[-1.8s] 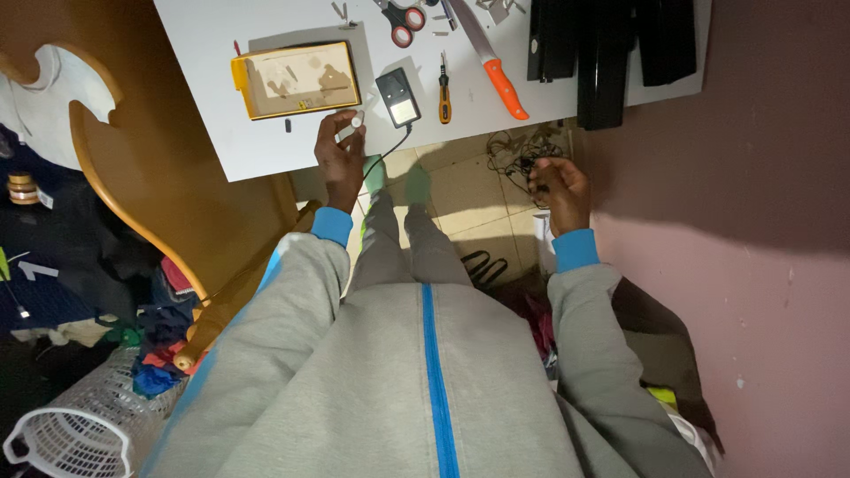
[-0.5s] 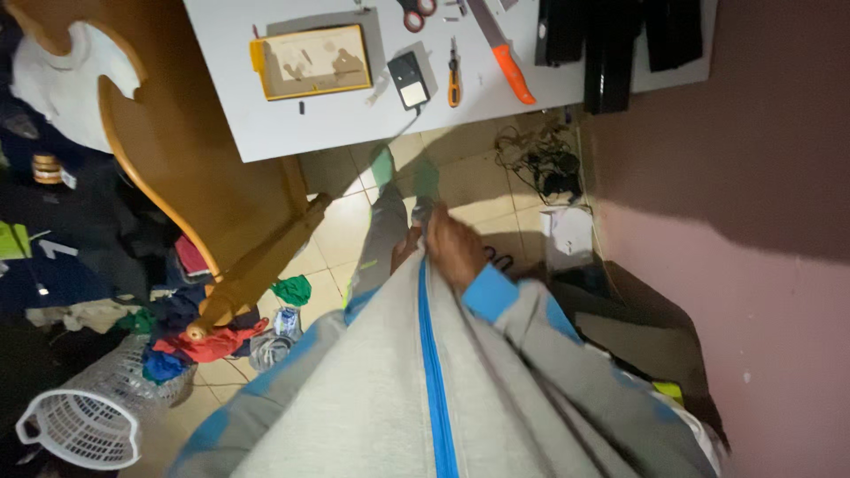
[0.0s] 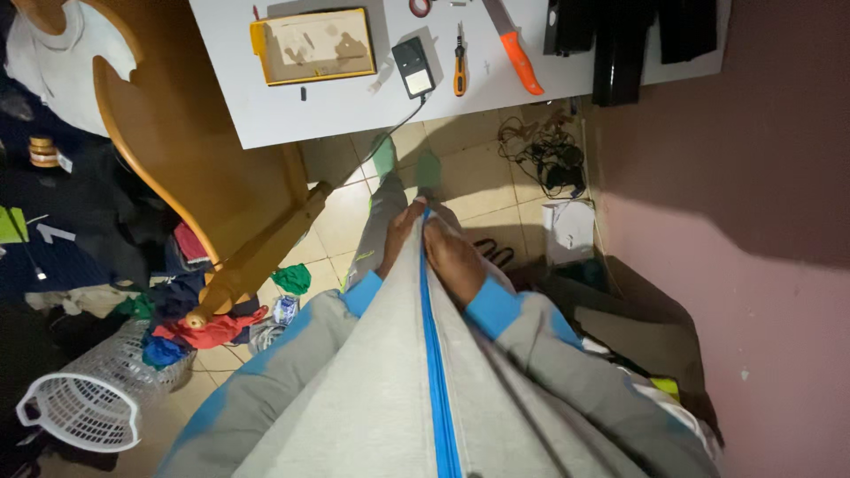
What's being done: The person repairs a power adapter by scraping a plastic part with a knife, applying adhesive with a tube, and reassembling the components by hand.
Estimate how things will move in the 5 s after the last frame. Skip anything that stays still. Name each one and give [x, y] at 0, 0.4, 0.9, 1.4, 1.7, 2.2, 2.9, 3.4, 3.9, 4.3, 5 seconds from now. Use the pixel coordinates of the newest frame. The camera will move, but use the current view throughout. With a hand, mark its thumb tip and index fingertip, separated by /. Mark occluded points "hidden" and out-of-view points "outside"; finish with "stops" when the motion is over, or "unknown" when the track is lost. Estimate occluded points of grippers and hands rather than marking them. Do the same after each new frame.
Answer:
left hand: [421, 206]/[429, 217] [419, 239]/[437, 217] [435, 253]/[436, 238] [435, 250]/[443, 242] [444, 221]/[450, 214] [422, 155]/[428, 154] [410, 158]/[405, 129] [411, 172]/[408, 131] [412, 176]/[411, 134] [418, 165]/[418, 145] [423, 157]/[424, 167]
right hand: [430, 233]/[430, 228] [448, 229]/[439, 253] [433, 245]/[424, 264] [435, 250]/[429, 259] [460, 218]/[439, 224] [452, 139]/[447, 114] [457, 147]/[435, 114] [457, 150]/[433, 122] [445, 151]/[432, 130] [449, 156]/[439, 141] [462, 179]/[435, 166]

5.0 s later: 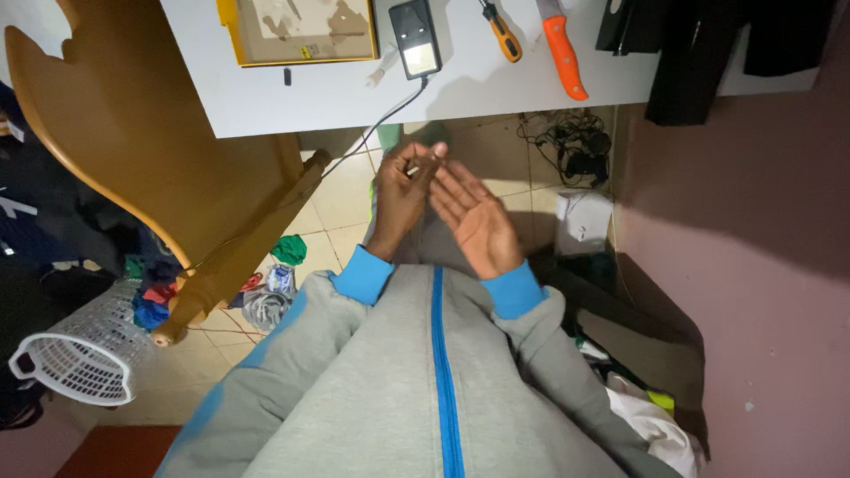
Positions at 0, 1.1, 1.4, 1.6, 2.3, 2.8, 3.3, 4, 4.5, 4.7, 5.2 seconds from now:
black power adapter: [414, 39] [414, 39] [414, 39] [414, 39] [441, 34] [452, 46] [447, 55] [209, 408] outside outside outside
white glue tube: [414, 170] [400, 115] [450, 114] [502, 105] [555, 140] [544, 154] [557, 168] outside outside outside outside
left hand: [442, 150]/[442, 160] [390, 123]/[390, 97] [416, 114]/[417, 70] [411, 73]/[397, 12] [433, 63]/outside [457, 59]/outside [450, 70]/[445, 10] [278, 431]/[110, 418] outside outside outside
right hand: [487, 185]/[455, 161] [413, 132]/[411, 101] [450, 119]/[450, 101] [498, 111]/[500, 96] [552, 155]/[550, 136] [542, 171]/[539, 148] [554, 187]/[554, 163] outside outside outside outside

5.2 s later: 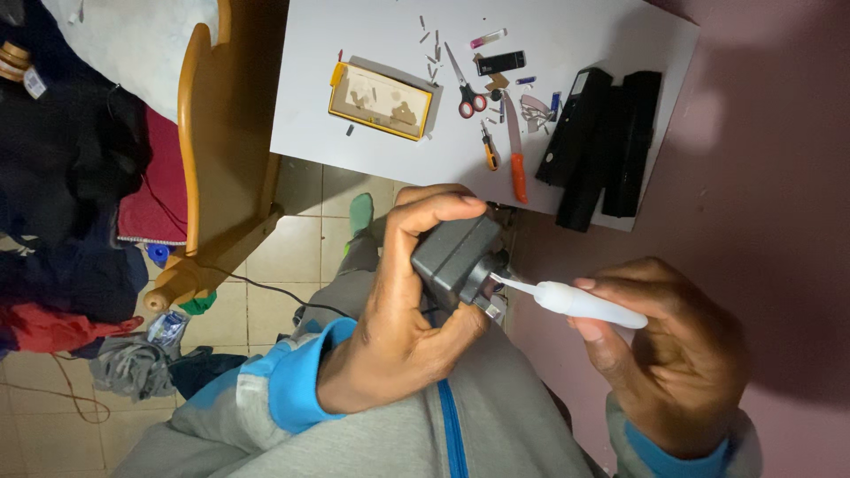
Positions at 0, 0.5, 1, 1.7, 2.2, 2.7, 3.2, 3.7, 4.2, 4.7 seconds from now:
black power adapter: [458, 260] [461, 261] [457, 260] [456, 261] [458, 264] [459, 262] [461, 262] [466, 262] [463, 260] [482, 256]
white glue tube: [582, 303] [594, 306] [597, 306] [599, 305] [602, 309] [604, 308] [608, 310] [609, 311] [669, 323] [598, 296]
left hand: [470, 299]/[464, 214] [477, 297]/[468, 216] [479, 291]/[462, 214] [481, 294]/[462, 212] [479, 295]/[462, 214] [478, 294]/[465, 213] [481, 297]/[467, 213] [486, 295]/[472, 212] [478, 292]/[469, 211] [467, 285]/[493, 205]
right hand: [584, 316]/[595, 287] [598, 319]/[606, 290] [595, 314]/[609, 290] [598, 311]/[609, 288] [598, 315]/[610, 292] [602, 315]/[614, 292] [605, 316]/[618, 291] [608, 317]/[619, 294] [655, 327]/[665, 298] [596, 314]/[592, 286]

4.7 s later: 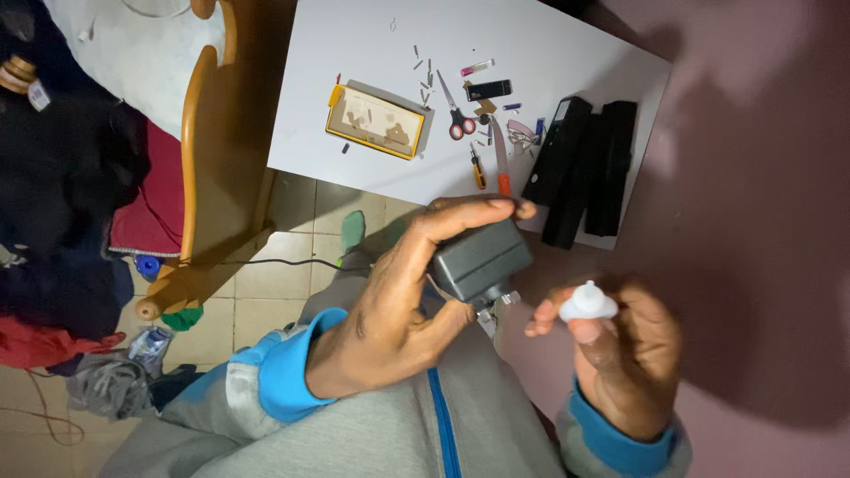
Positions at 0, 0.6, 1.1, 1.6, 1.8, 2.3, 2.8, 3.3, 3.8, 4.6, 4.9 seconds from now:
black power adapter: [479, 262] [490, 261] [469, 291] [475, 288] [476, 284] [428, 218] [426, 209] [461, 210] [467, 204] [419, 187] [419, 187]
white glue tube: [588, 304] [591, 287] [577, 249] [568, 240] [558, 232] [490, 203] [469, 193] stops
left hand: [464, 290]/[490, 212] [469, 286]/[482, 181] [480, 344]/[486, 162] [489, 343]/[488, 168] [490, 331]/[494, 173] [443, 244]/[444, 187] [436, 217]/[411, 178] [472, 222]/[438, 165] [477, 227]/[448, 162] [403, 203]/[393, 189] [388, 210]/[382, 215]
right hand: [587, 321]/[583, 294] [574, 302]/[570, 279] [562, 256]/[567, 245] [554, 246]/[559, 233] [546, 237]/[551, 224] [483, 208]/[488, 202] [463, 199]/[469, 194] stops

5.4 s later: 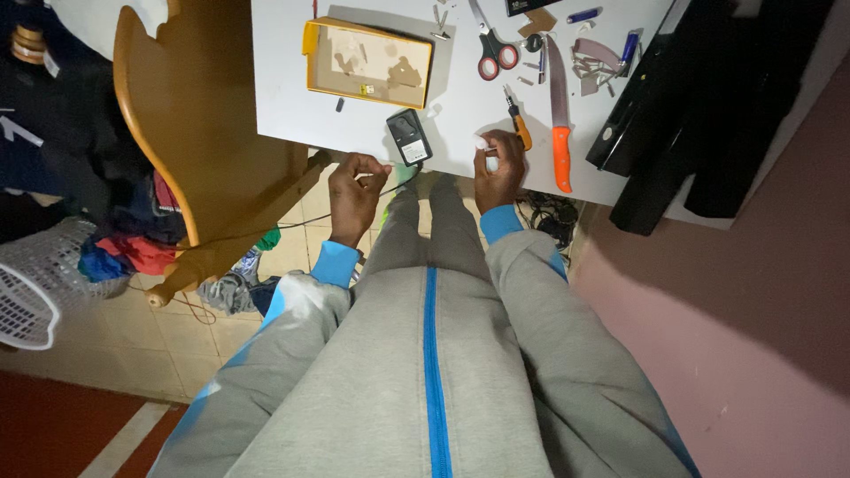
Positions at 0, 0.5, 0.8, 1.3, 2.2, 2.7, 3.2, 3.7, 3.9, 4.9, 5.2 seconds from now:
black power adapter: [409, 137] [409, 137] [409, 137] [409, 137] [290, 237] [98, 361] [34, 405] [44, 399] [31, 405] [44, 390] [45, 391]
white glue tube: [483, 145] [482, 148] [479, 147] [473, 151] [465, 243] [306, 394] [265, 411] [267, 402] [250, 416] [276, 403] [266, 395]
left hand: [388, 169]/[378, 173] [383, 170]/[371, 178] [376, 170]/[364, 175] [408, 157]/[369, 130] [317, 280]/[289, 174] [168, 387]/[32, 277] [126, 440]/outside [126, 443]/outside [122, 447]/outside [115, 443]/outside [112, 433]/outside
right hand: [479, 144]/[481, 137] [476, 150]/[480, 138] [476, 149]/[477, 139] [468, 156]/[474, 144] [460, 252]/[475, 226] [301, 403]/[319, 355] [271, 412]/[257, 380] [274, 396]/[252, 363] [259, 421]/[234, 372] [280, 400]/[268, 374] [279, 387]/[247, 371]

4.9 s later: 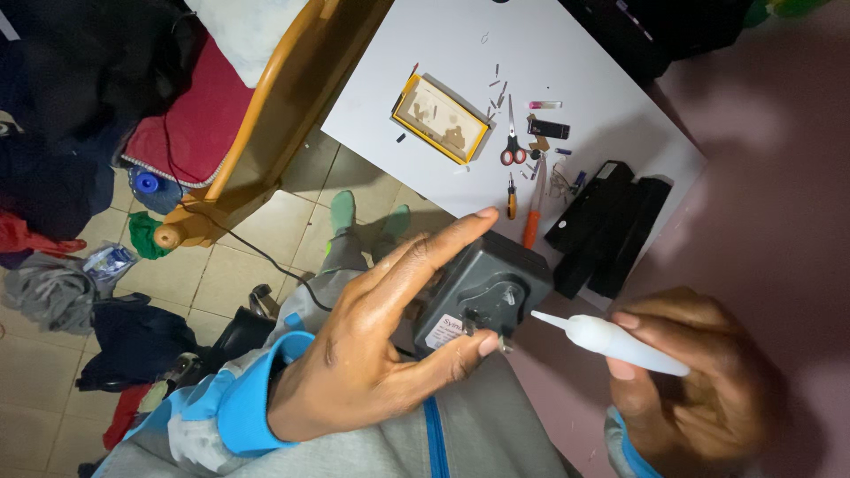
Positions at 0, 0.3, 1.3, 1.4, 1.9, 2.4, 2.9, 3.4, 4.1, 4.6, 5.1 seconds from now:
black power adapter: [483, 295] [484, 296] [486, 294] [485, 294] [486, 295] [484, 295] [484, 290] [478, 287] [466, 273] [459, 280] [463, 285]
white glue tube: [619, 344] [614, 338] [620, 334] [635, 341] [613, 342] [608, 338] [603, 329] [604, 336] [615, 332] [620, 333] [626, 334]
left hand: [490, 352]/[484, 214] [482, 345]/[490, 215] [478, 338]/[491, 214] [480, 339]/[480, 219] [491, 341]/[469, 227] [491, 338]/[464, 228] [487, 333]/[463, 227] [483, 327]/[457, 224] [476, 314]/[455, 214] [463, 311]/[464, 220] [468, 315]/[469, 217]
right hand: [612, 344]/[643, 323] [610, 336]/[641, 318] [616, 340]/[639, 313] [620, 344]/[649, 318] [606, 354]/[628, 317] [596, 347]/[622, 312] [594, 337]/[620, 306] [594, 339]/[629, 308] [602, 335]/[630, 306] [606, 332]/[634, 306] [613, 335]/[642, 310]

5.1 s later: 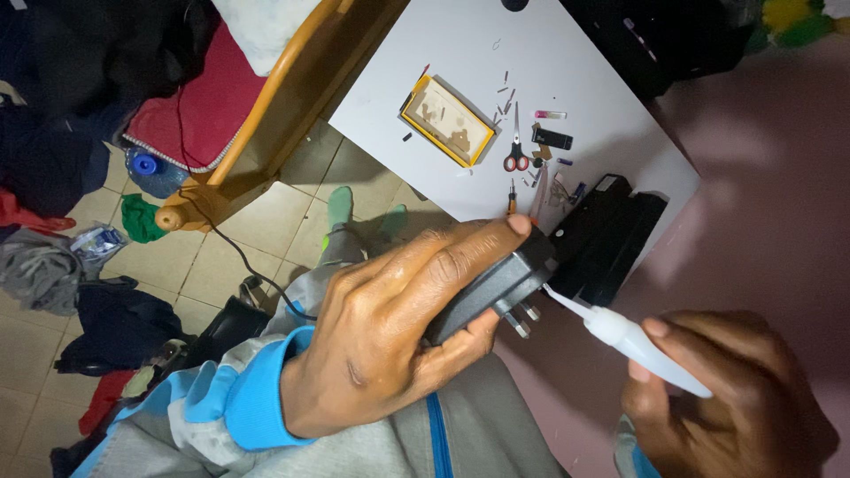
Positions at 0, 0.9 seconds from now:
black power adapter: [494, 284] [500, 310]
left hand: [492, 316]/[510, 217] [514, 354]/[512, 229]

